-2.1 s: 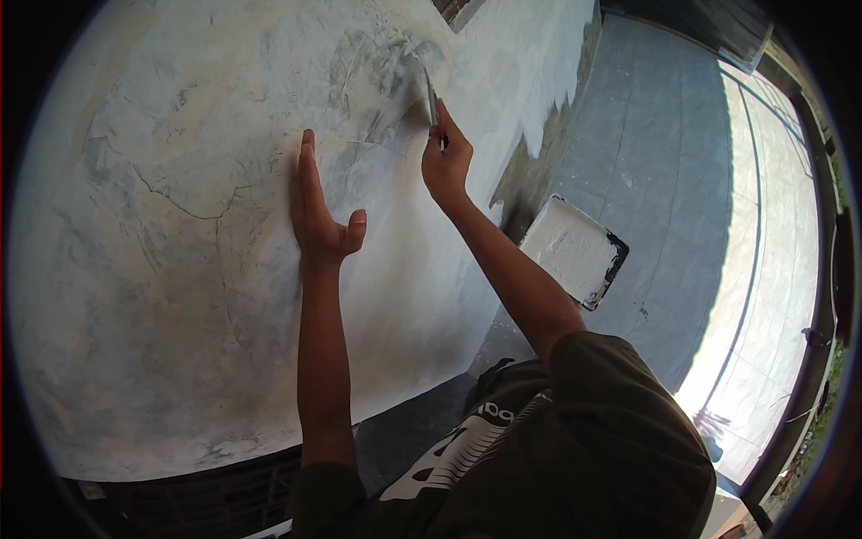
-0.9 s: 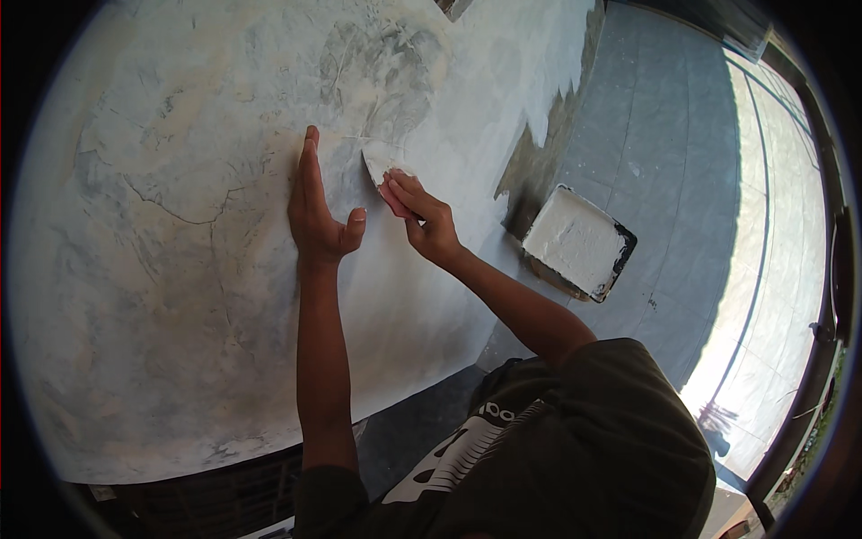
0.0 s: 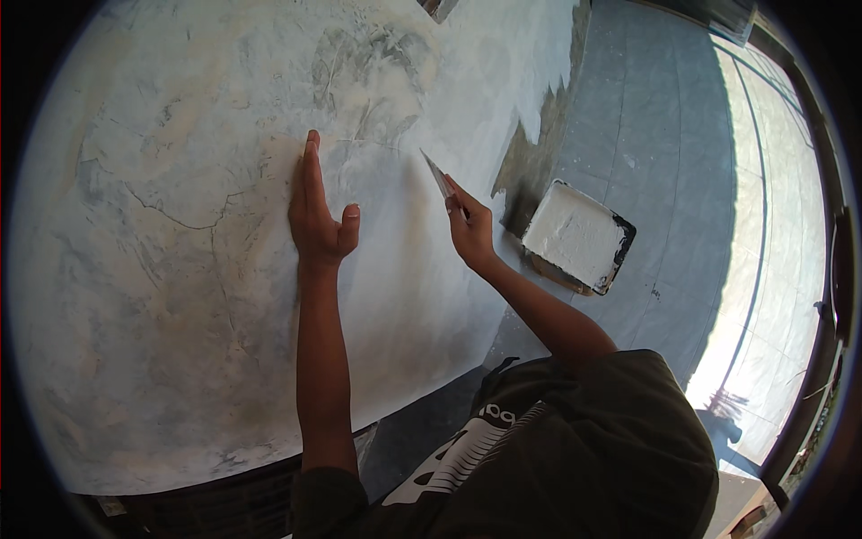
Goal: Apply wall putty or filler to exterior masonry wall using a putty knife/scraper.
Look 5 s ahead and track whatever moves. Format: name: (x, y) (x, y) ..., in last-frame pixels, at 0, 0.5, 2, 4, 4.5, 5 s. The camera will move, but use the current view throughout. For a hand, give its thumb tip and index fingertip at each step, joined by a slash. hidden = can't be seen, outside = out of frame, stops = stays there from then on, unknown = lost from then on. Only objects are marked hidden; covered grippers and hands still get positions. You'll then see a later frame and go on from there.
red plastic putty scraper: (436, 177) (384, 103) (360, 112) (364, 130) (415, 197) (360, 164)
left hand: (356, 199)/(310, 139) (359, 200)/(312, 140) (338, 230)/(297, 170) (342, 235)/(292, 170) (333, 241)/(283, 176) (333, 251)/(288, 188)
right hand: (449, 205)/(443, 181) (395, 149)/(385, 108) (371, 159)/(358, 123) (368, 172)/(363, 133) (424, 228)/(425, 196) (374, 209)/(358, 172)

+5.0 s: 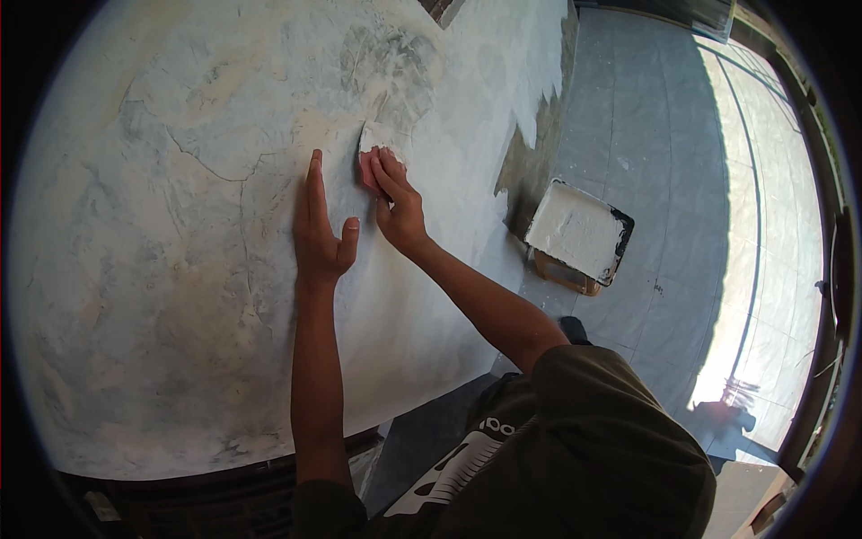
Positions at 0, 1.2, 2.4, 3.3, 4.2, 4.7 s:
red plastic putty scraper: (374, 150) (405, 137) (434, 243) (363, 184) (425, 201) (374, 95)
left hand: (354, 214)/(313, 157) (343, 233)/(298, 174) (343, 236)/(289, 177) unknown
right hand: (386, 193)/(373, 156) (413, 172)/(412, 137) (451, 269)/(440, 242) (391, 220)/(372, 182) (439, 233)/(433, 202) (380, 136)/(376, 94)

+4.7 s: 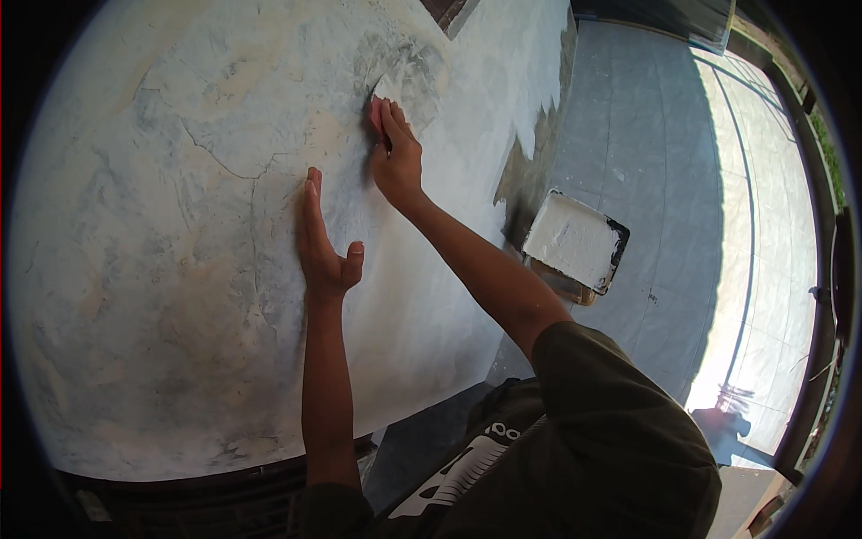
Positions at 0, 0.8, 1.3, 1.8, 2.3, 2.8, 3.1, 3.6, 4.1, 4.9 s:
red plastic putty scraper: (384, 102) (359, 234) (432, 192) (406, 137) (384, 181) (348, 224) (435, 243) (379, 146) (408, 150) (421, 153)
left hand: (360, 238)/(307, 179) (344, 248)/(285, 188) (353, 237)/(304, 180) (354, 265)/(303, 205) (357, 269)/(305, 209) (326, 289)/(270, 225) (340, 277)/(281, 218) (352, 272)/(300, 209) (350, 273)/(294, 211) unknown
right hand: (387, 143)/(386, 101) (382, 263)/(360, 238) (439, 209)/(436, 193) (416, 164)/(413, 132) (409, 208)/(396, 178) (365, 261)/(347, 230) (443, 261)/(433, 244) (388, 188)/(383, 148) (408, 184)/(409, 150) (421, 183)/(424, 151)

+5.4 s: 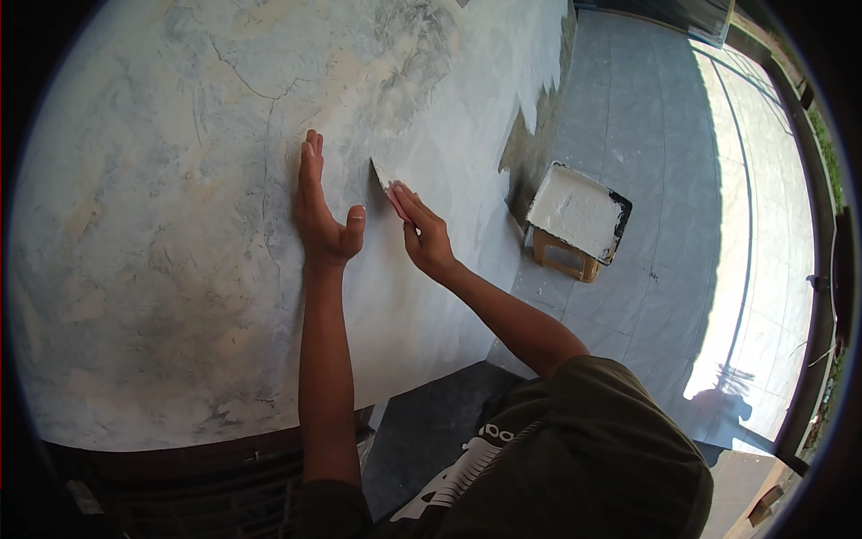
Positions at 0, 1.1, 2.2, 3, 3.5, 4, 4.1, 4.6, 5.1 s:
red plastic putty scraper: (388, 187) (419, 118) (362, 231) (362, 123) (364, 108) (429, 202) (432, 163) (357, 131) (360, 111)
left hand: (360, 202)/(304, 141) (357, 210)/(297, 149) (340, 228)/(275, 164) (365, 211)/(305, 150) (360, 153)/(312, 89) (355, 159)/(311, 93) (360, 156)/(315, 91) (356, 166)/(311, 97) (340, 181)/(283, 109)
right hand: (409, 218)/(397, 184) (426, 152)/(424, 118) (397, 253)/(372, 226) (379, 155)/(365, 120) (373, 152)/(366, 110) (436, 227)/(435, 206) (440, 189)/(441, 160) (377, 163)/(362, 131) (371, 151)/(364, 110)

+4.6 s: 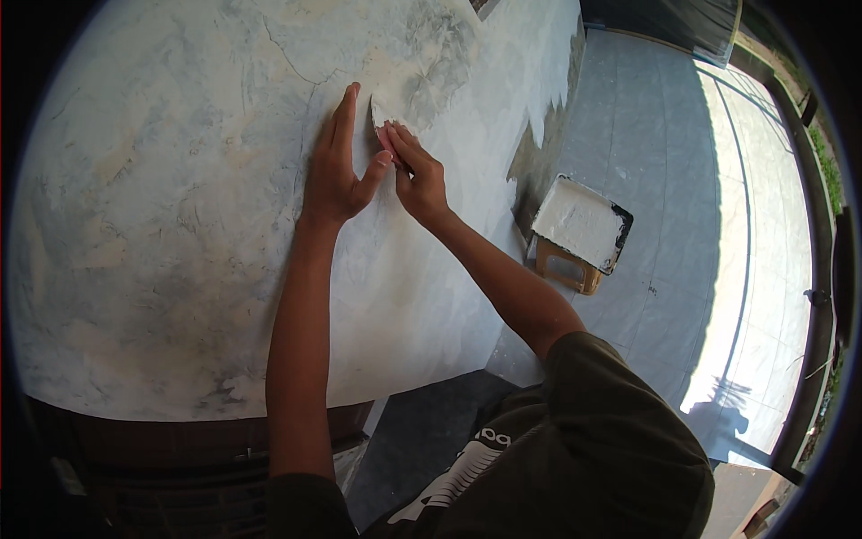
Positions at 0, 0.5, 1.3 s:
red plastic putty scraper: (384, 127) (388, 109) (449, 140)
left hand: (389, 152)/(350, 87) (375, 162)/(326, 93) (377, 168)/(331, 102)
right hand: (400, 158)/(389, 127) (394, 147)/(392, 108) (454, 154)/(450, 142)

